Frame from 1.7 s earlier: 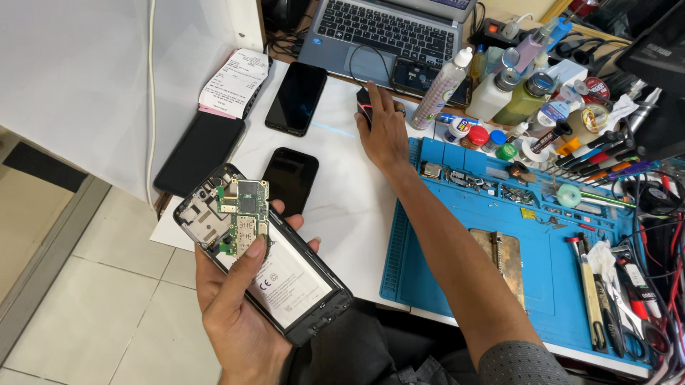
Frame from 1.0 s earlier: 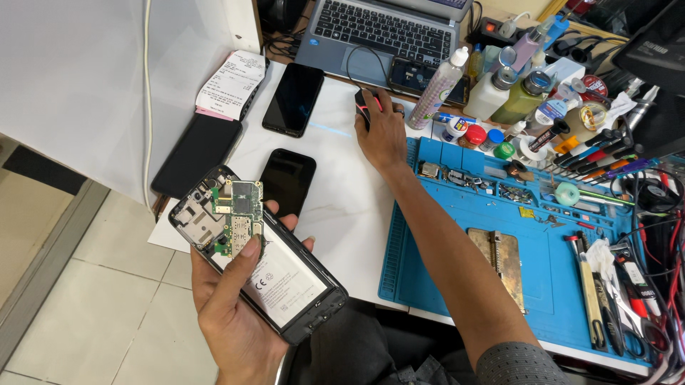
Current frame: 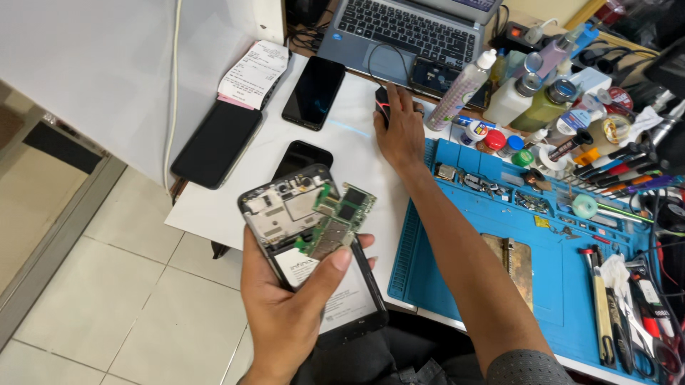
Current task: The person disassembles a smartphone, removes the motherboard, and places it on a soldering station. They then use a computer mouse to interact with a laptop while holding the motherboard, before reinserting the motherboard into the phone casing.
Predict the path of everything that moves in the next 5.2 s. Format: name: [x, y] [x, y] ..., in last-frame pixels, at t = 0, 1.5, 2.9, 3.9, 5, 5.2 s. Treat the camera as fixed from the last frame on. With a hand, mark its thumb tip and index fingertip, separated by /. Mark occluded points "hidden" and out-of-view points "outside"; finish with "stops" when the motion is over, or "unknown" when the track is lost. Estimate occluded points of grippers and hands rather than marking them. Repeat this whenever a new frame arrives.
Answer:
opened smartphone casing with white battery: [312, 257] [337, 274] [382, 314] [380, 306] [369, 311] [363, 301]
green phone motherboard: [338, 222] [379, 246] [424, 372] [403, 367] [415, 336] [410, 316]
left hand: [345, 257]/[302, 207] [380, 285]/[345, 230] [383, 328]/[392, 254] [375, 321]/[396, 255] [395, 344]/[378, 255] [395, 321]/[374, 250]
right hand: [373, 113]/[388, 82] [434, 177]/[401, 158] outside/[486, 375] outside [439, 356]/[447, 343] [433, 347]/[436, 347]

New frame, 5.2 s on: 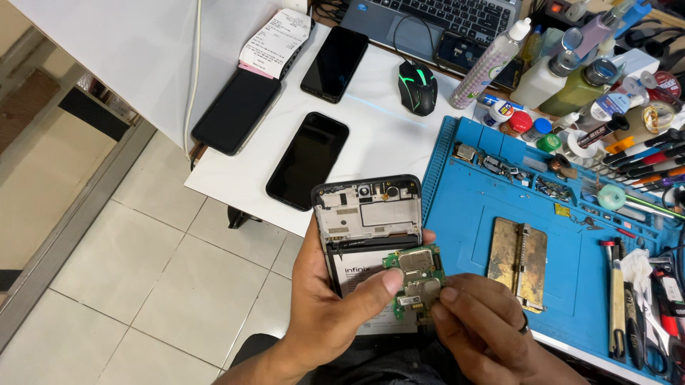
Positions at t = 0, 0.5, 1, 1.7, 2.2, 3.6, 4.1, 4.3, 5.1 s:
opened smartphone casing with white battery: [370, 259] [366, 250] [355, 236] [381, 229] [380, 219] [387, 202] stops
green phone motherboard: [416, 281] [413, 274] [405, 253] [485, 243] [577, 336] [530, 307] [531, 292] [530, 289] [529, 286]
left hand: [401, 278]/[386, 212] [403, 260]/[382, 206] [386, 242]/[356, 192] [392, 227]/[374, 196] [394, 216]/[374, 189] [518, 302]/[519, 300] [518, 305]/[512, 278] [515, 307]/[509, 280] [503, 301]/[503, 292]
right hand: [438, 317]/[440, 315] [434, 299]/[439, 296] [456, 281]/[442, 270] [497, 272]/[491, 266] [605, 343]/[604, 349] [550, 336]/[577, 306] [537, 313]/[542, 286] [540, 310]/[542, 280] [537, 305]/[543, 273]

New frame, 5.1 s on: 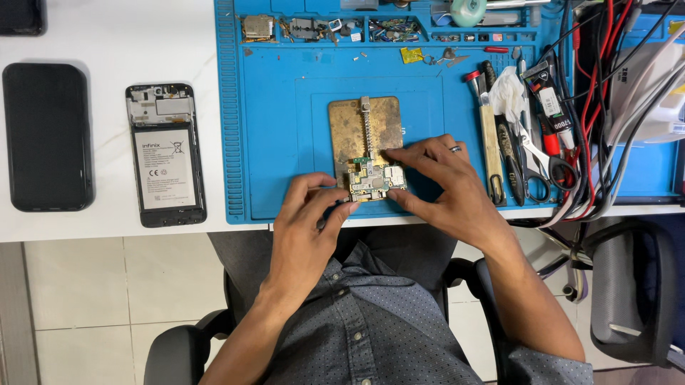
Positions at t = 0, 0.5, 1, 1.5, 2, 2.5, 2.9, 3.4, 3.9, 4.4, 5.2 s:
left hand: [353, 207]/[351, 197] [358, 205]/[347, 201] [380, 210]/[355, 155] [376, 204]/[367, 142] [366, 202]/[364, 145] [360, 191]/[361, 157] [364, 193]/[366, 162] [343, 209]/[344, 198] [319, 195]/[326, 188] [357, 213]/[338, 174] [353, 206]/[334, 168]
right hand: [390, 196]/[385, 158] [393, 196]/[387, 158] [396, 200]/[391, 152] [390, 189]/[384, 159] [395, 189]/[390, 165] [403, 174]/[398, 184] [405, 174]/[393, 170] [400, 178]/[388, 175] [388, 182]/[375, 173] [399, 175]/[386, 178] [399, 176]/[385, 174]

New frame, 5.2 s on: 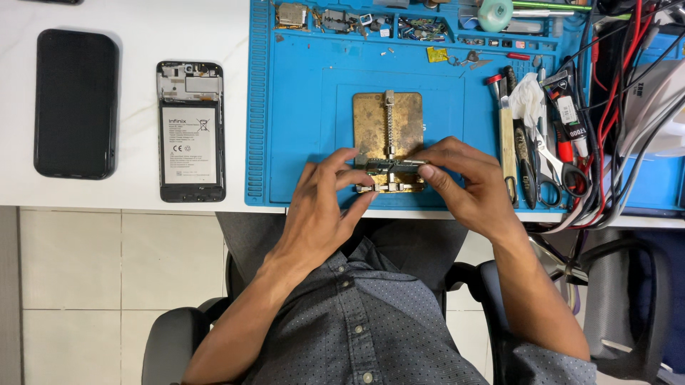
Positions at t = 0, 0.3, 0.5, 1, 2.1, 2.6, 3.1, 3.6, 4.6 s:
green phone motherboard: [392, 166] [391, 168] [391, 170] [382, 176] [390, 168] stops
left hand: [373, 196]/[360, 156] [367, 196]/[358, 161] [371, 200]/[362, 161] [365, 201]/[367, 159] [369, 188]/[378, 160] [370, 189]/[379, 163] [371, 188]/[385, 159] [378, 190]/[390, 159] [376, 190]/[392, 147]
right hand: [423, 168]/[408, 166] [419, 173]/[407, 169] [419, 173]/[406, 169] [414, 187]/[402, 170] [415, 186]/[412, 162] [411, 188]/[414, 165] [409, 184]/[412, 159] [411, 185]/[415, 153] [407, 184]/[407, 155]

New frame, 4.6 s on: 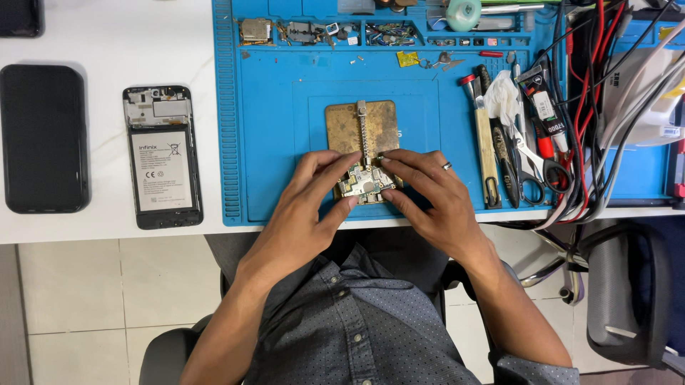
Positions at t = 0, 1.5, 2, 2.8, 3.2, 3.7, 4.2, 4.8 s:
left hand: [352, 205]/[364, 161] [368, 210]/[372, 170] [370, 210]/[373, 171] [361, 217]/[373, 171] [362, 216]/[373, 169] [377, 211]/[369, 162] [377, 216]/[346, 130] [378, 217]/[342, 133]
right hand: [384, 195]/[381, 167] [367, 146]/[362, 146] [370, 134]/[362, 130] [374, 193]/[361, 127] [369, 198]/[362, 128] [384, 154]/[361, 131] [370, 142]/[362, 138] [359, 134]/[369, 131]

